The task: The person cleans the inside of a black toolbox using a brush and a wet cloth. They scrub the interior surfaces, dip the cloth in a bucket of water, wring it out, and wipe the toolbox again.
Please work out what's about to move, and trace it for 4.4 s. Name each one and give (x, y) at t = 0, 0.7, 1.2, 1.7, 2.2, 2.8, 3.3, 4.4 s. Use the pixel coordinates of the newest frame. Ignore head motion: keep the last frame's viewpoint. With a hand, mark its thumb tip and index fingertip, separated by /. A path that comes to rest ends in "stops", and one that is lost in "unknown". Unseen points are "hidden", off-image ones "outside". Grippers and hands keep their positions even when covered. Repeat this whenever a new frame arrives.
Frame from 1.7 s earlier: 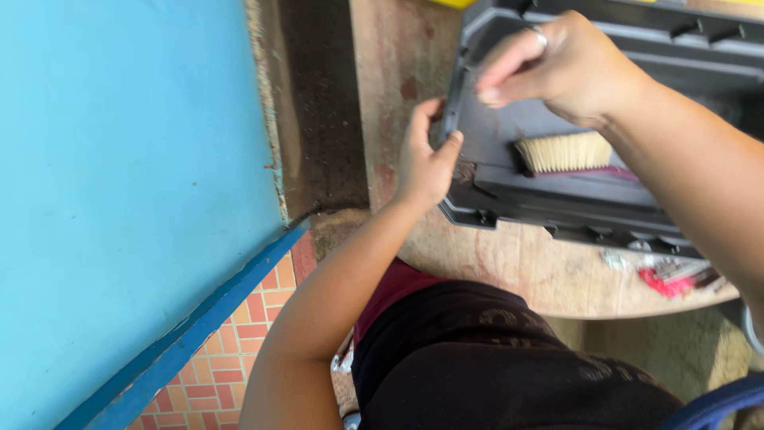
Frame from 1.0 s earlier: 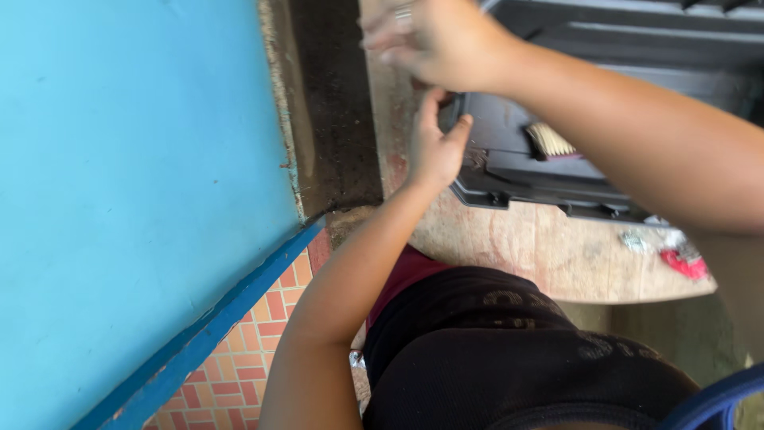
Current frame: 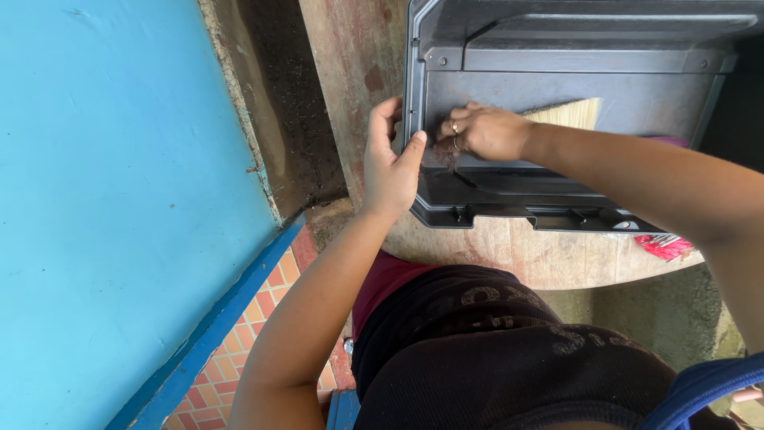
black plastic toolbox: (585, 107) (571, 103) (567, 111) (564, 107) (594, 119) (602, 122) (598, 121) (598, 111)
purple hand brush with cream bristles: (585, 123) (585, 123) (585, 123) (585, 123) (585, 123) (588, 122) (540, 87) (551, 115)
right hand: (461, 159)/(443, 156) (458, 164)/(446, 157) (467, 132)/(456, 131) (272, 77)/(255, 80) (410, 79)/(409, 66) (576, 131)/(571, 101) (511, 106)/(510, 90) (525, 123)/(523, 102)

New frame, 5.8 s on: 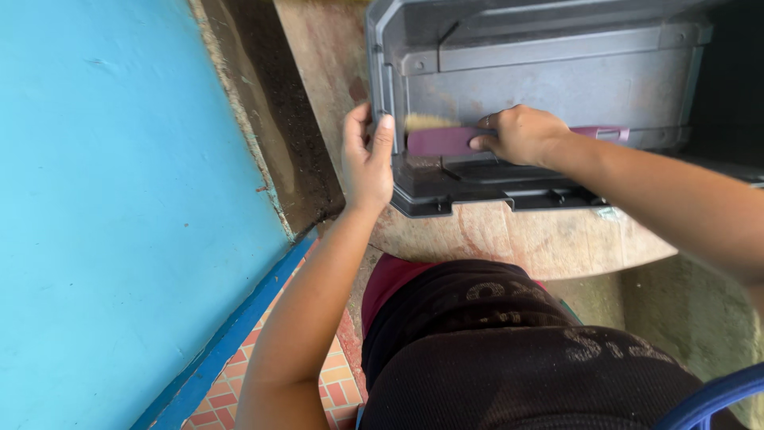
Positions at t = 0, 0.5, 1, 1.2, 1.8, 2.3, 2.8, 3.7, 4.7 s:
purple hand brush with cream bristles: (501, 137) (524, 128) (543, 129) (573, 95) (573, 97) (530, 99) (543, 119) (557, 98) (534, 121)
right hand: (469, 142)/(477, 125) (498, 136)/(502, 123) (517, 140)/(518, 126) (538, 117)/(544, 103) (523, 121)/(530, 110) (487, 123)/(494, 113) (503, 136)/(504, 126) (525, 110)/(529, 98) (514, 124)/(520, 109)

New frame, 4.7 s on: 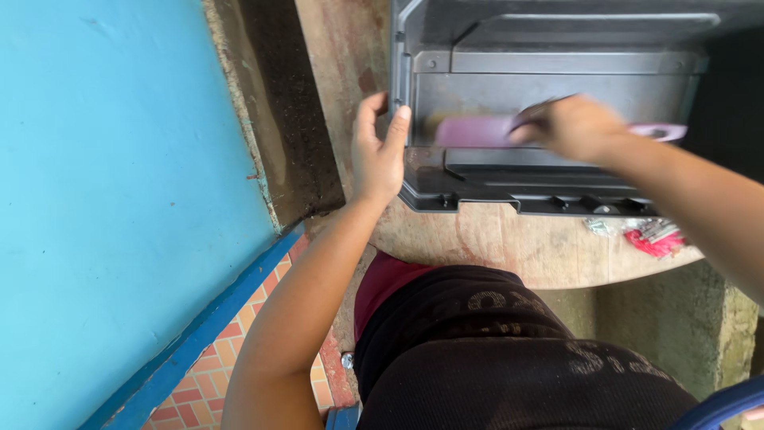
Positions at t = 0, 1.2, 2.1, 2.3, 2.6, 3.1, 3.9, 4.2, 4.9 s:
black plastic toolbox: (567, 102) (552, 94) (551, 95) (547, 93) (556, 83) (557, 81) (562, 85) (563, 80) (547, 91)
purple hand brush with cream bristles: (543, 130) (581, 88) stops
left hand: (404, 111)/(395, 97) (410, 118)/(394, 99) (407, 113)/(391, 95) (403, 109)/(389, 93) (411, 102)/(391, 84) (416, 90)/(396, 74) (407, 102)/(392, 86) (409, 105)/(391, 87) (415, 104)/(395, 85)
right hand: (519, 135)/(525, 122) (440, 169)/(434, 169) (446, 161)/(438, 157) (458, 127)/(437, 126) (322, 54)/(299, 49) (307, 33)/(298, 24) (446, 159)/(425, 167) (446, 159)/(429, 165) (453, 100)/(432, 111)

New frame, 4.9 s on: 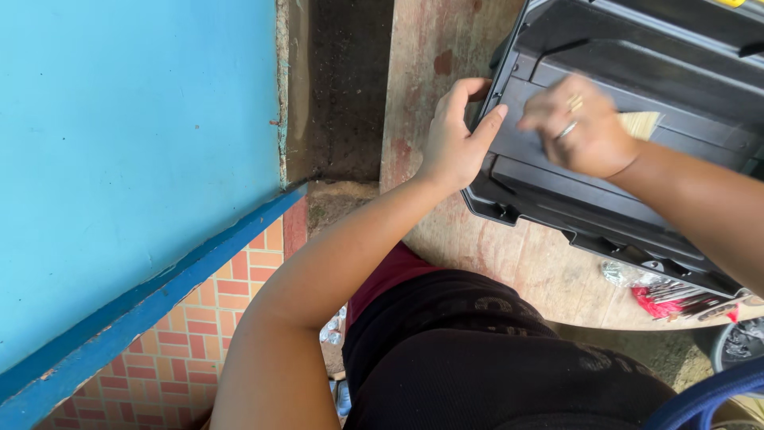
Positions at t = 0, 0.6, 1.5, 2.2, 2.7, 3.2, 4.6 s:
black plastic toolbox: (621, 137) (631, 134) outside stops
round dark plastic basin: (743, 346) (743, 346) (743, 346) (706, 378) (701, 345) (647, 331) (647, 331)
dark patterned cloth: (746, 343) (746, 343) (746, 343) (746, 343) (746, 343) (689, 374) (709, 346)
left hand: (503, 112)/(486, 85) (486, 118)/(476, 96) (655, 256)/(685, 216) (696, 416)/(725, 404) (688, 407)/(713, 397) (677, 394)/(697, 381) (679, 335)/(690, 306)
right hand: (541, 120)/(520, 125) (380, 45)/(369, 43) (696, 273)/(705, 260) (673, 374)/(685, 370) (674, 375)/(684, 372) (635, 369)/(657, 359) (687, 338)/(714, 337)

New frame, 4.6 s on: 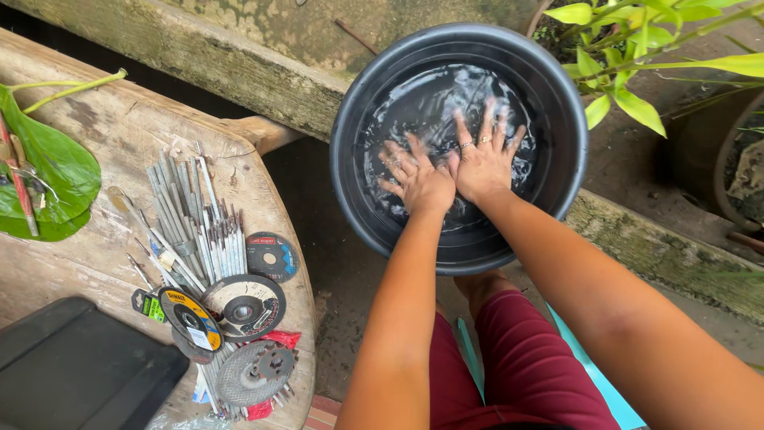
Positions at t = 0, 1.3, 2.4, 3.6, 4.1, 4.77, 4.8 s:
dark patterned cloth: (454, 149) (462, 138) (470, 218) (481, 210) (528, 347) hidden hidden
left hand: (447, 160)/(407, 134) (435, 196)/(432, 134) (484, 198)/(467, 180) (505, 190)/(495, 180) (600, 378)/(582, 369) (677, 320)/(755, 315) (693, 321)/outside
right hand: (449, 157)/(457, 111) (468, 154)/(474, 134) (490, 196)/(454, 178) (470, 227)/(470, 187) (560, 286)/(529, 281) outside outside

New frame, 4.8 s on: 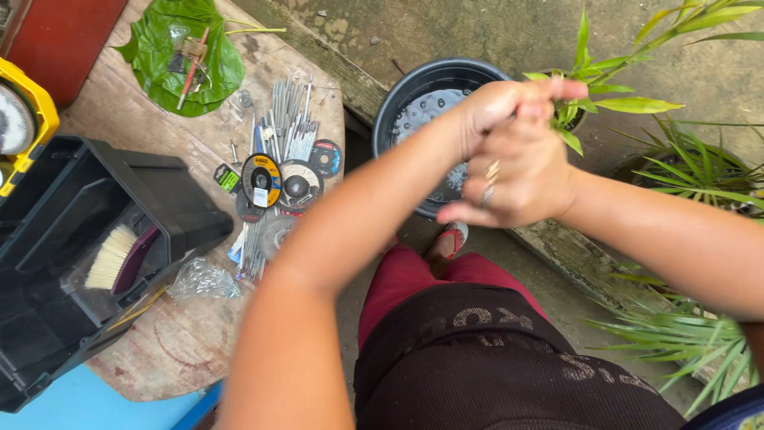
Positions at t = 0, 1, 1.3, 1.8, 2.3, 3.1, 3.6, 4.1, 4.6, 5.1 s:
dark patterned cloth: hidden hidden hidden (514, 75) hidden hidden hidden (385, 127) (317, 292) (229, 413)
left hand: (555, 84)/(582, 93) (482, 83)/(485, 81) (472, 39)/(473, 21) (538, 55)/(535, 30) outside (493, 14)/(498, 7) (474, 14)/outside (387, 92)/(391, 92) (322, 298)/(303, 287) (232, 413)/(229, 412)
right hand: (444, 201)/(478, 186) (432, 153)/(420, 139) (453, 144)/(449, 129) (548, 21)/(504, 15) (368, 154)/(399, 117) (428, 93)/(426, 82) (436, 88)/(436, 72) (401, 155)/(373, 165) (321, 293)/(310, 284) outside

